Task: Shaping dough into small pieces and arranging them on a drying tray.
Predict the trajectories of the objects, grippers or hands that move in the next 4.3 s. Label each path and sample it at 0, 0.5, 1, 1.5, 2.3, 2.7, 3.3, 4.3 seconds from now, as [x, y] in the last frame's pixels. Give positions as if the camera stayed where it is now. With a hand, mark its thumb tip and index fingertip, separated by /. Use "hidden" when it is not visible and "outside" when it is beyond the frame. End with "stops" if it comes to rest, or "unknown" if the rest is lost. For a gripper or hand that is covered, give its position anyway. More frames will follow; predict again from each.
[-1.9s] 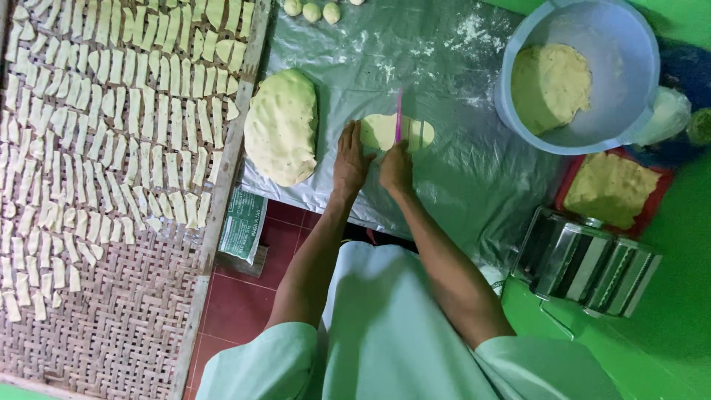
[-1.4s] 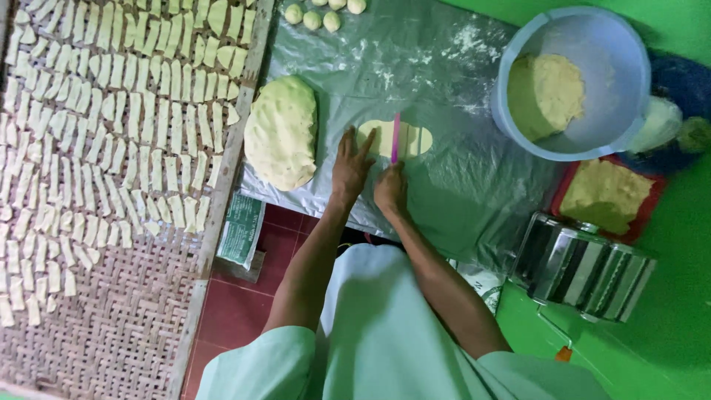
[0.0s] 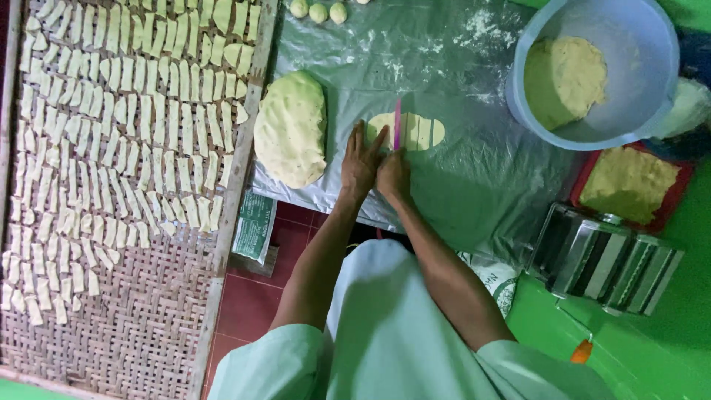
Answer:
purple plastic spatula: [398, 131] [399, 142] [398, 158] [401, 136] [401, 142] [401, 130] [392, 136] [396, 127]
left hand: [385, 155]/[386, 127] [380, 162]/[368, 128] [382, 160]/[371, 126] [382, 162]/[373, 126] [384, 160]/[374, 124] [383, 159]/[374, 125] [385, 160]/[374, 121] [378, 160]/[376, 131]
right hand: [387, 159]/[396, 151] [390, 168]/[397, 161] [389, 188]/[392, 183] [391, 161]/[396, 159] [388, 171]/[399, 166] [389, 161]/[396, 157] [385, 160]/[393, 158] [388, 152]/[391, 151]

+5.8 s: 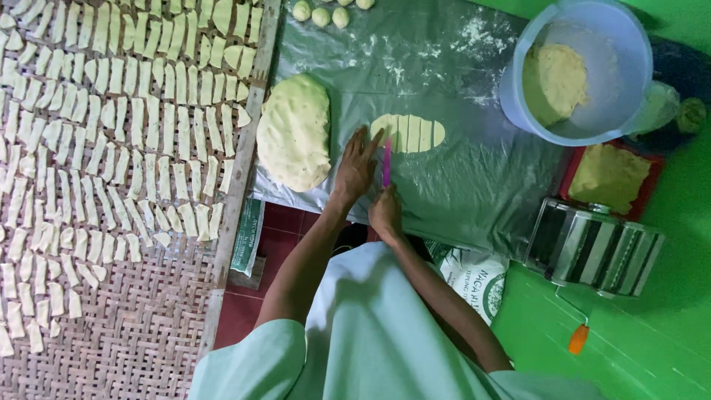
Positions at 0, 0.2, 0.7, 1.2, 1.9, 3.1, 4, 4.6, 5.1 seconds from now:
purple plastic spatula: [387, 169] [391, 157] [392, 144] [392, 138] [391, 144] [387, 134] [384, 144] [384, 145] [384, 137]
left hand: [376, 162]/[380, 130] [376, 162]/[385, 139] [378, 163]/[387, 138] [378, 165]/[388, 139] [371, 164]/[372, 133] [379, 144]/[387, 127] [371, 148]/[377, 128] stops
right hand: [379, 198]/[384, 191] [384, 183]/[386, 182] [384, 169]/[387, 168] [380, 162]/[385, 161] [384, 168]/[389, 166] [375, 168]/[383, 160] [370, 176]/[370, 178] [368, 178]/[378, 172] [364, 178]/[372, 170]

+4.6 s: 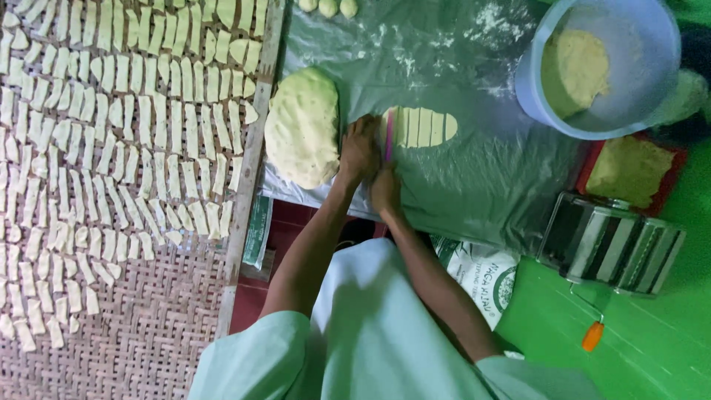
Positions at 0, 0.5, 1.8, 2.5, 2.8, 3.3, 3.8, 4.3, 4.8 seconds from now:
purple plastic spatula: [389, 142] [388, 134] [383, 169] [430, 191] [442, 187] [459, 180] stops
short dough end strip: hidden hidden [378, 127] [378, 127] [388, 124] [389, 130] [379, 156] [383, 168] [402, 174]
left hand: [373, 147]/[379, 124] [372, 148]/[377, 126] [367, 142]/[375, 124] [375, 125]/[367, 112] [386, 117]/[386, 108] [391, 128]/[391, 123] [377, 137]/[368, 135] [384, 155]/[369, 140] [408, 157]/[395, 129]
right hand: [373, 176]/[383, 169] [369, 176]/[377, 168] [374, 196]/[378, 195] [443, 206]/[447, 192] [448, 203]/[453, 187] [447, 172]/[453, 157] [411, 101]/[411, 93] [404, 106]/[404, 101] [408, 123]/[404, 111]

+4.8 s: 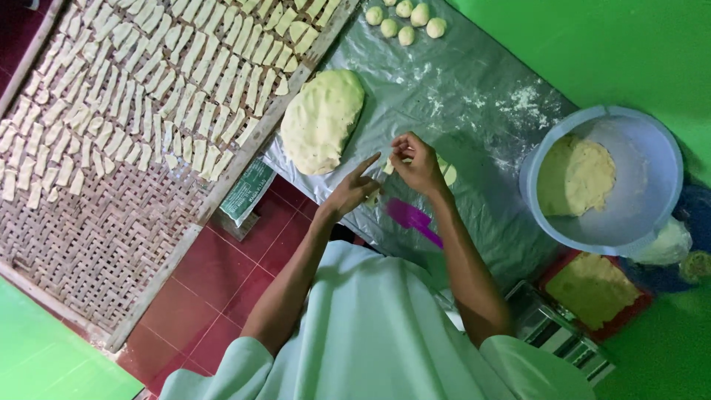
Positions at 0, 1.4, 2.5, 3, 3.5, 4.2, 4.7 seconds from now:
short dough end strip: [371, 199] [373, 204] [359, 204] [323, 229] [210, 252] hidden hidden
long dough strip: [390, 164] [376, 170] [370, 177] [326, 201] [238, 228] [105, 220] [76, 180]
left hand: [379, 186]/[380, 157] [360, 168]/[378, 165] [364, 184]/[368, 175] [313, 201]/[325, 205] [210, 233]/[215, 231] [74, 233]/[80, 233] [57, 197]/[66, 196]
right hand: [394, 157]/[394, 145] [384, 180]/[387, 166] [370, 182]/[376, 181] [315, 206]/[319, 205] [231, 234]/[233, 230] [106, 214]/[110, 209] [79, 172]/[76, 167]

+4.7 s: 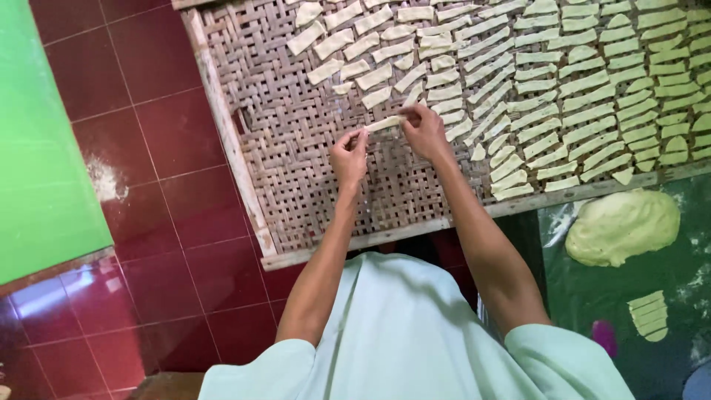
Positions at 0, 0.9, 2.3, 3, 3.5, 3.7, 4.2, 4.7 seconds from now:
short dough end strip: hidden [371, 158] [409, 133] [419, 129] [407, 142] stops
left hand: [362, 132]/[362, 130] [366, 148]/[362, 135] [401, 135]/[390, 121] [407, 134]/[402, 125] [473, 219]/[475, 217] [498, 264]/[501, 264] [585, 356]/[577, 346] [592, 350]/[586, 341]
right hand: [401, 125]/[398, 115] [406, 131]/[406, 126] [417, 134]/[422, 131] [436, 122]/[437, 126] [503, 229]/[505, 226] [532, 273]/[533, 270] [644, 363]/[639, 363] [646, 343]/[660, 339]

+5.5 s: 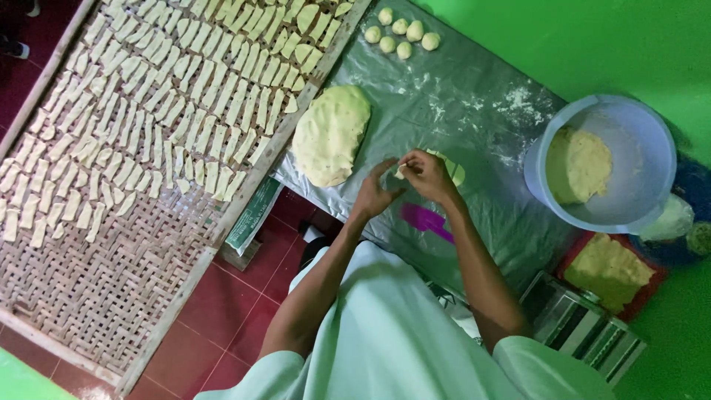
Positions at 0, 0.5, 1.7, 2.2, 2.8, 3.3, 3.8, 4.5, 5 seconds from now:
long dough strip: [402, 170] [387, 176] [376, 154] [323, 184] [172, 231] [58, 249] [59, 247] [67, 264] [131, 257]
long dough strip: hidden [423, 166] [399, 175] [350, 205] [210, 227] [100, 237] [92, 234] [71, 248] [71, 248]
left hand: [403, 188]/[397, 158] [392, 177]/[393, 181] [390, 175]/[378, 154] [343, 216]/[320, 188] [194, 240]/[170, 235] [78, 249]/[44, 248] [77, 245]/[51, 246] [57, 267]/[67, 263] [119, 264]/[131, 266]
right hand: [402, 170]/[399, 165] [433, 156]/[430, 150] [402, 170]/[402, 166] [358, 188]/[360, 184] [218, 210]/[218, 210] [113, 218]/[120, 218] [101, 213]/[106, 212] [90, 238]/[100, 247] [121, 251]/[125, 254]

